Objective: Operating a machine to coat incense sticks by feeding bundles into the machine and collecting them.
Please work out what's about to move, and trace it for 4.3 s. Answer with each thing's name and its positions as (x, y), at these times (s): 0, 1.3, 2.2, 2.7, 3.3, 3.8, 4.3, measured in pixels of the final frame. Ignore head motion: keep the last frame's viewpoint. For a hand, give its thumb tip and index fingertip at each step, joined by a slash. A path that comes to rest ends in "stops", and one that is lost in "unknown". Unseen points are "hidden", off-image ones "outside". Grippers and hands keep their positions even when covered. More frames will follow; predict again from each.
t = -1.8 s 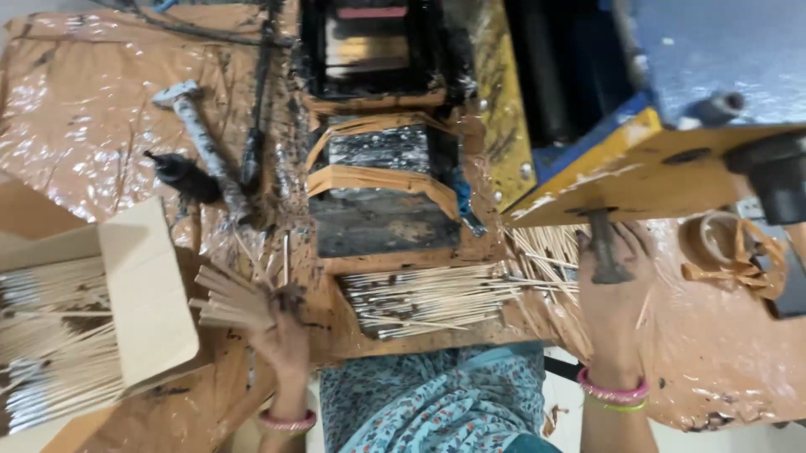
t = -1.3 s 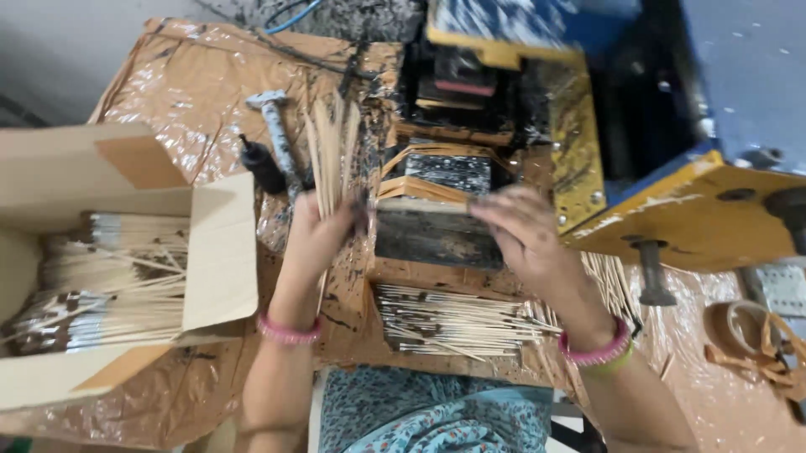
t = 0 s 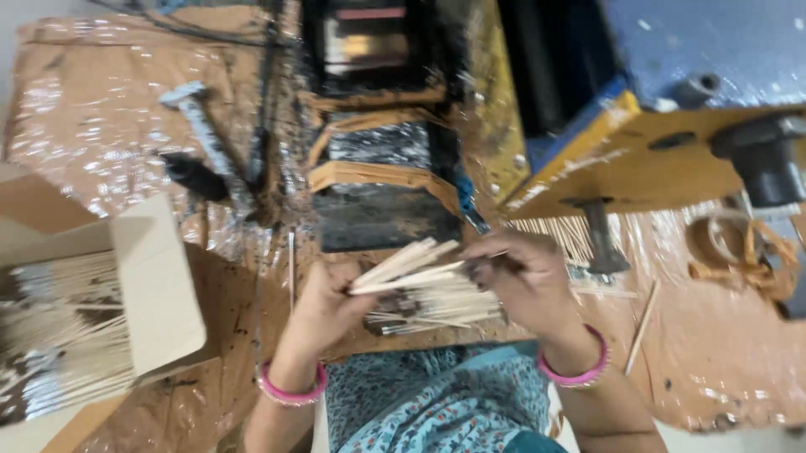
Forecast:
small bundle of wooden sticks: (397, 266) (336, 286) (228, 112) (199, 277) (202, 100) (236, 98) (236, 257)
thin wooden stick: hidden hidden hidden hidden (331, 148) (361, 143) hidden
left hand: (373, 295)/(360, 301) (323, 297)/(327, 297) (287, 148)/(294, 168) (256, 283)/(263, 280) (262, 145)/(273, 158) (283, 143)/(293, 160) (297, 267)/(301, 264)
right hand: (478, 275)/(479, 253) (503, 277)/(502, 261) (441, 176)/(435, 175) (583, 243)/(604, 223) (420, 154)/(385, 143) (445, 152)/(434, 142) (563, 254)/(581, 223)

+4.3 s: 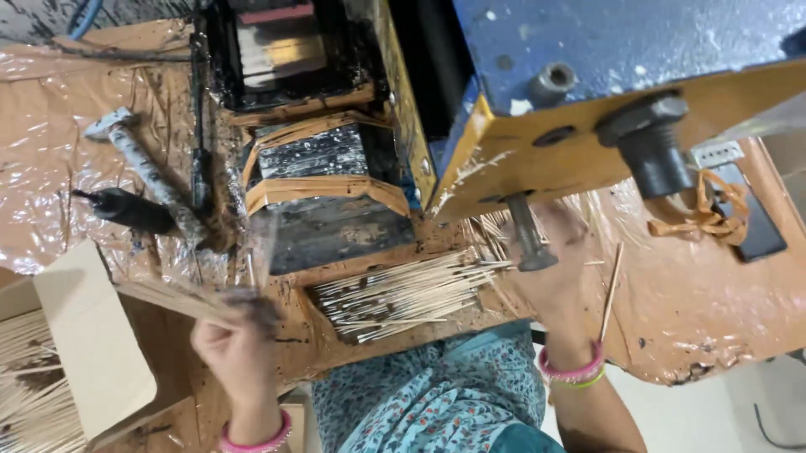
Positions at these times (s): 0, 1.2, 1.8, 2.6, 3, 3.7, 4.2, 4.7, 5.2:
small bundle of wooden sticks: (183, 302) (320, 325) (148, 129) (164, 177) (145, 313) (135, 128) (128, 154) (360, 275) (99, 123)
thin wooden stick: hidden (355, 284) (294, 161) hidden hidden hidden hidden hidden hidden
thin wooden stick: hidden hidden hidden hidden hidden (277, 161) (306, 155) hidden hidden
thin wooden stick: hidden hidden hidden hidden hidden hidden hidden (405, 259) (258, 153)
left hand: (252, 299)/(255, 295) (307, 326)/(316, 318) (221, 165)/(229, 175) (211, 183)/(227, 205) (211, 310)/(213, 299) (208, 167)/(219, 179) (183, 188)/(209, 173) (343, 309)/(352, 310) (182, 161)/(193, 180)
right hand: (511, 238)/(521, 206) (377, 278)/(368, 266) (380, 154)/(345, 140) (408, 179)/(391, 156) (499, 224)/(504, 202) (360, 156)/(331, 144) (394, 164)/(375, 144) (438, 257)/(431, 247) (347, 140)/(313, 135)

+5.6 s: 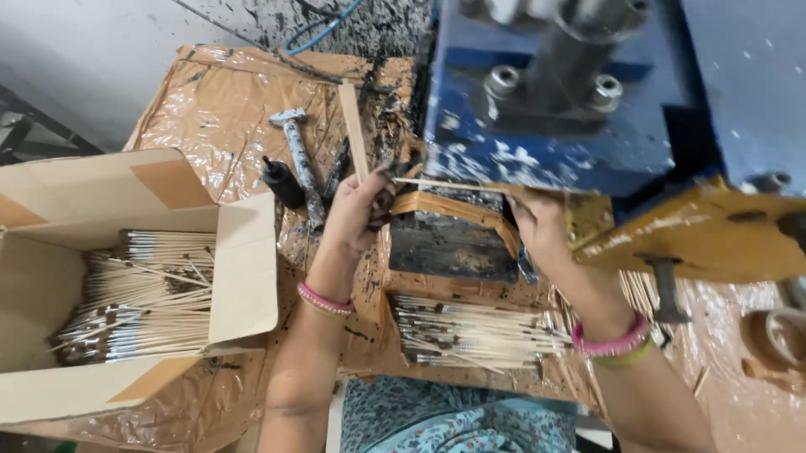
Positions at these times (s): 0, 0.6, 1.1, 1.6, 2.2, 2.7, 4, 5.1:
small bundle of wooden sticks: (354, 132) (423, 286) (343, 117) (365, 132) (461, 299) (340, 120) hidden hidden
thin wooden stick: hidden hidden (431, 175) (446, 182) hidden hidden hidden hidden
thin wooden stick: hidden hidden hidden hidden (482, 313) (435, 178) hidden hidden
left hand: (385, 177)/(384, 189) (399, 307)/(405, 308) (372, 157)/(376, 175) (384, 170)/(396, 188) (429, 318)/(410, 328) (374, 164)/(375, 174) (346, 191)/(349, 214) (42, 276)/(41, 279)
right hand: (515, 203)/(508, 190) (539, 318)/(536, 309) (514, 200)/(485, 177) (516, 201)/(503, 184) (524, 318)/(520, 301) (512, 203)/(485, 180) (495, 228)/(473, 212) unknown

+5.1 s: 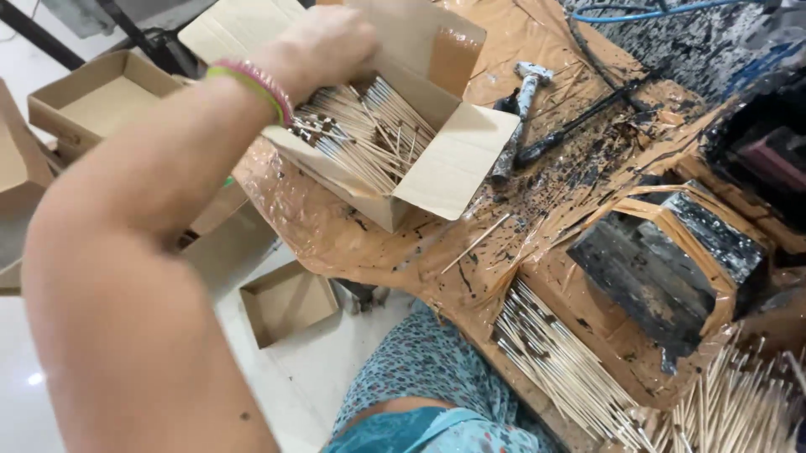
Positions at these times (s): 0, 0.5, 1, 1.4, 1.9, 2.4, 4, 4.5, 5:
large bundle of wooden sticks: hidden hidden (322, 63) (536, 265) (514, 278) (577, 321) (688, 140) (505, 191) (498, 227)
thin wooden stick: hidden hidden hidden hidden hidden (663, 363) hidden outside hidden
left hand: (363, 64)/(357, 65) (332, 116)/(344, 105) (318, 71)/(313, 58) (532, 282)/(536, 254) (503, 287)/(509, 266) (555, 327)/(564, 310) (665, 222)/(680, 210) (553, 223)/(560, 198) (497, 264)/(502, 248)

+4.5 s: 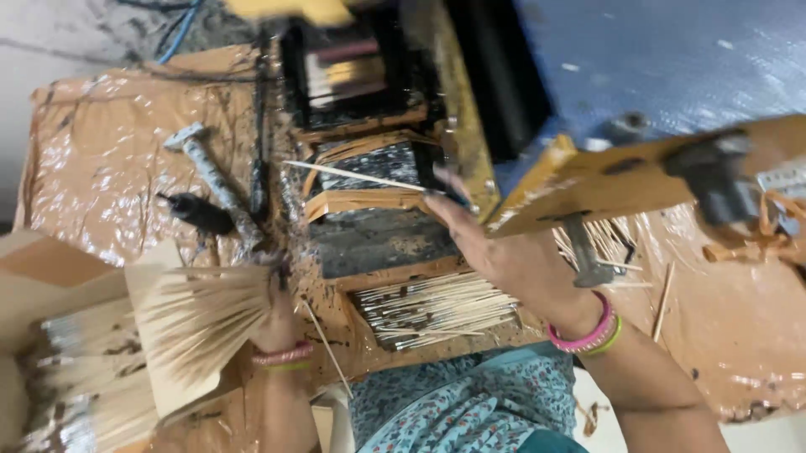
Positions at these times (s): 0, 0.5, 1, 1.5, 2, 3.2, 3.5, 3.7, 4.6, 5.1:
large bundle of wooden sticks: (208, 315) (249, 328) (360, 312) (218, 135) (228, 133) (341, 289) (177, 170) (213, 139) (192, 298) (215, 225)
thin wooden stick: hidden hidden (419, 305) (355, 171) (370, 168) hidden hidden hidden hidden hidden
thin wooden stick: hidden hidden hidden hidden hidden (428, 271) (337, 194) (355, 175) hidden hidden
left hand: (277, 274)/(252, 261) (283, 347)/(271, 335) (354, 355)/(354, 333) (282, 175)/(281, 162) (294, 174)/(293, 161) (324, 322)/(324, 288) (261, 207)/(253, 189) (282, 187)/(277, 168) (274, 274)/(261, 266) (289, 253)/(287, 238)

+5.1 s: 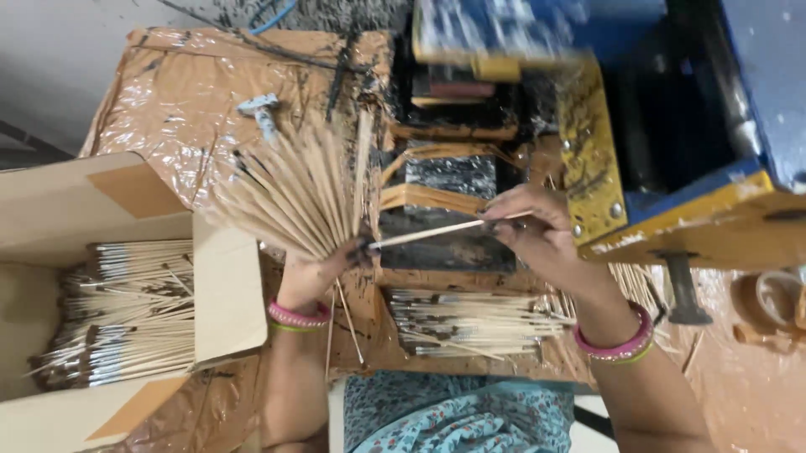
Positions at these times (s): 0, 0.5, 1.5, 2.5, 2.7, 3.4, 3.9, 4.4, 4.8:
large bundle of wooden sticks: (296, 195) (304, 121) (269, 132) (267, 280) (420, 310) (312, 110) (233, 243) (299, 181) (312, 101)
thin wooden stick: (431, 233) (390, 175) hidden hidden hidden hidden hidden hidden hidden
thin wooden stick: hidden hidden hidden hidden (498, 290) (391, 167) hidden hidden hidden
thin wooden stick: hidden hidden hidden hidden hidden hidden hidden (437, 241) (403, 164)
left hand: (356, 236)/(356, 220) (357, 175)/(360, 164) (342, 182)/(341, 165) (328, 292)/(349, 276) (391, 334)/(410, 285) (371, 160)/(372, 150) (314, 257)/(306, 240) (360, 228)/(363, 213) (363, 159)/(365, 144)
right hand: (499, 222)/(498, 207) (511, 198)/(495, 186) (487, 205)/(467, 190) (638, 290)/(644, 271) (528, 289)/(524, 267) (514, 197)/(506, 187) (635, 273)/(649, 252) (515, 248)/(510, 231) (508, 197)/(490, 168)

